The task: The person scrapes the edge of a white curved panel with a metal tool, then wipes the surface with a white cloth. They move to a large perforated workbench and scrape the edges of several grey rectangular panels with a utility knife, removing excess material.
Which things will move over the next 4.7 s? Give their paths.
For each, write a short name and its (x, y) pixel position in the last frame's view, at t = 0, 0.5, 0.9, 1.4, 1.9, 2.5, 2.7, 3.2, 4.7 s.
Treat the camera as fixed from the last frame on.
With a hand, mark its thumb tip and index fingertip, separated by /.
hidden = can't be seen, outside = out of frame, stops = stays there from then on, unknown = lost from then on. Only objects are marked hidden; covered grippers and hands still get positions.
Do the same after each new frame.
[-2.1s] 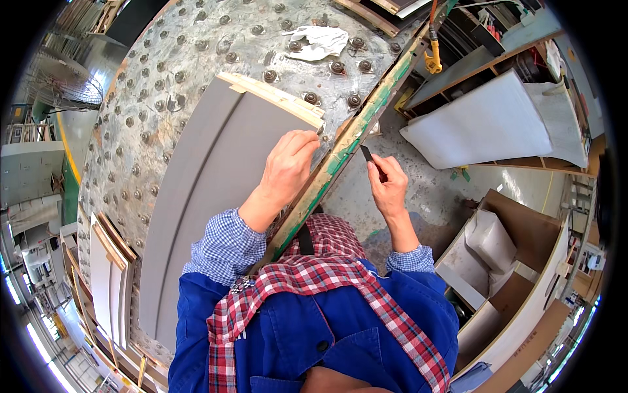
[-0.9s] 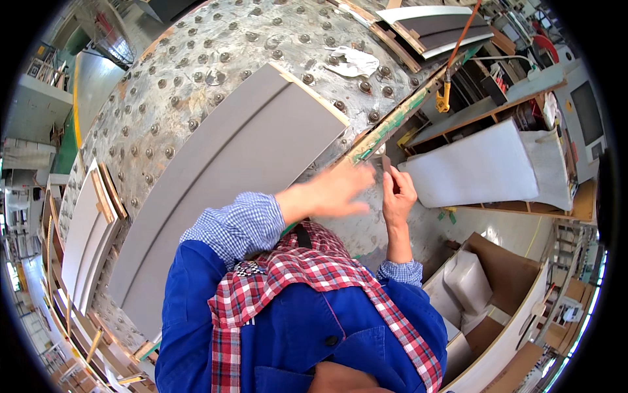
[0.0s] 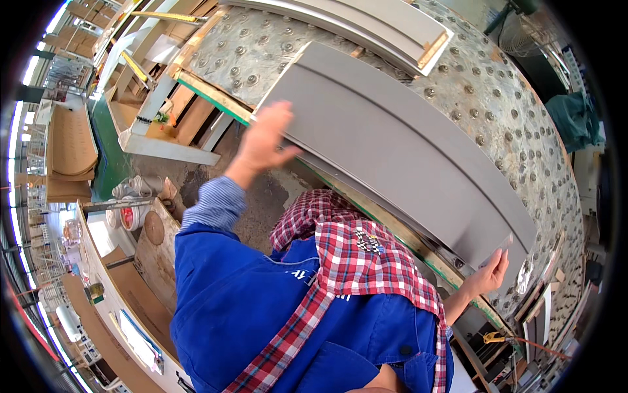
long grey ridged panel: (397, 152) (423, 161) (419, 171) (443, 212) (460, 232) (507, 236) (526, 232) (509, 246) (499, 248)
flat metal knife blade: (503, 246) (521, 193) (517, 190) (529, 212) (536, 221) (526, 217) (532, 225) (542, 243) (542, 235)
left hand: (299, 147)/(288, 109) (312, 86)/(300, 65) (339, 109)/(330, 81) (398, 160)/(408, 122) (493, 192)/(491, 171) (516, 173)/(516, 153) (523, 169)/(526, 146) (501, 196)/(508, 168) (492, 192)/(492, 172)
right hand: (500, 255)/(503, 249) (518, 202)/(520, 192) (516, 192)/(517, 189) (528, 220)/(530, 217) (536, 229)/(536, 226) (524, 226)/(523, 225) (493, 197)/(495, 193) (539, 244)/(537, 246) (540, 243)/(540, 239)

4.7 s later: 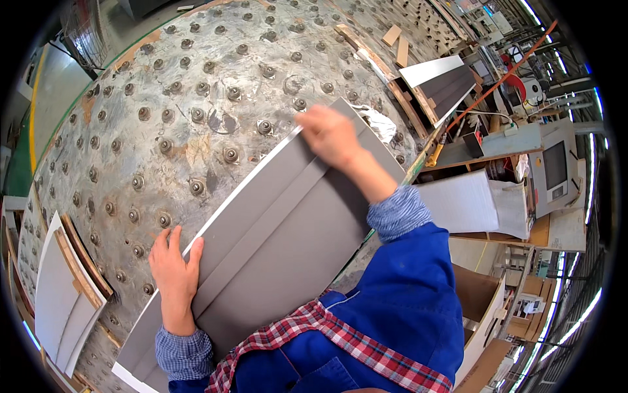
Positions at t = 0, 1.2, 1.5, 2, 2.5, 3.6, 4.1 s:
long grey ridged panel: (275, 241) (263, 270) (235, 300) (209, 322) (209, 322) (213, 293) (217, 280)
flat metal knife blade: (297, 113) (487, 295) (425, 238) (423, 198) (401, 121) (142, 271) (148, 276)
left hand: (197, 243)/(175, 230) (266, 253)/(253, 219) (243, 239)/(210, 206) (126, 332)/(109, 329) (144, 320)/(128, 310) (278, 327)/(283, 309) (306, 320)/(314, 307)
right hand: (308, 122)/(302, 119) (483, 293)/(481, 290) (423, 237)/(422, 237) (419, 197)/(417, 196) (408, 137)/(409, 126) (152, 272)/(153, 269) (157, 282)/(160, 280)

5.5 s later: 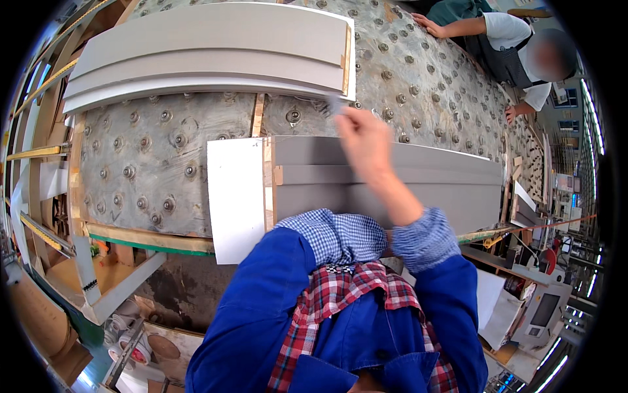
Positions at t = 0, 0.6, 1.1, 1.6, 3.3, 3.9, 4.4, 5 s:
long grey ridged panel: (383, 189) (391, 194) (388, 193) (391, 197) (386, 174) (376, 185) (356, 178) (389, 190)
flat metal knife blade: (336, 105) hidden hidden (335, 114) (492, 217) hidden hidden hidden
white cloth: (498, 206) (498, 206) (498, 206) (498, 206) (498, 206) (504, 204) (503, 185) (459, 167)
left hand: (421, 259)/(433, 250) (343, 251)/(351, 230) (348, 253)/(355, 229) (350, 250)/(359, 226) (242, 114)/(231, 119) (219, 142)/(207, 131) (175, 146)/(165, 142) (254, 186)/(230, 169)
right hand: (342, 120)/(342, 114) (254, 147)/(256, 147) (307, 136)/(310, 134) (314, 132)/(317, 131) (490, 217)/(491, 218) (495, 205)/(494, 207) (499, 179)/(502, 177) (431, 185)/(452, 154)

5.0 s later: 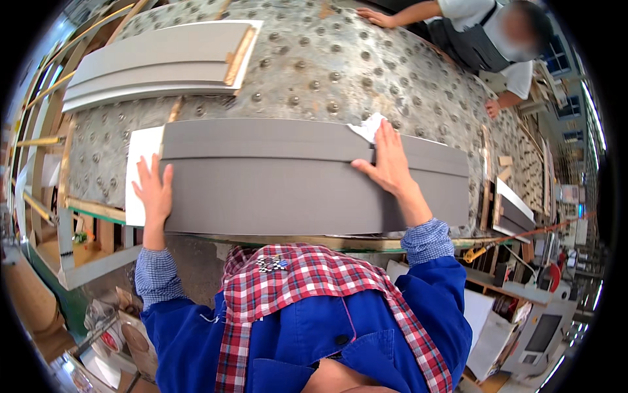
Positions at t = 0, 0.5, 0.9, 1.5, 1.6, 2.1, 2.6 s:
long grey ridged panel: (314, 177) (298, 172) (297, 168) (271, 172) (267, 168) (240, 166) (247, 169)
white cloth: (369, 128) (167, 124) (165, 125) (252, 106) (241, 106) (214, 111) (211, 109)
left hand: (167, 170)/(151, 157) (169, 170)/(153, 158) (163, 169)/(148, 157) (269, 191)/(269, 178) (321, 217)/(325, 209) (369, 217)/(384, 198) (381, 222)/(390, 212)
right hand: (353, 164)/(381, 124) (176, 183)/(178, 127) (172, 170)/(170, 137) (250, 112)/(252, 108) (239, 118)/(240, 110) (216, 124)/(219, 119) (216, 120)/(218, 116)

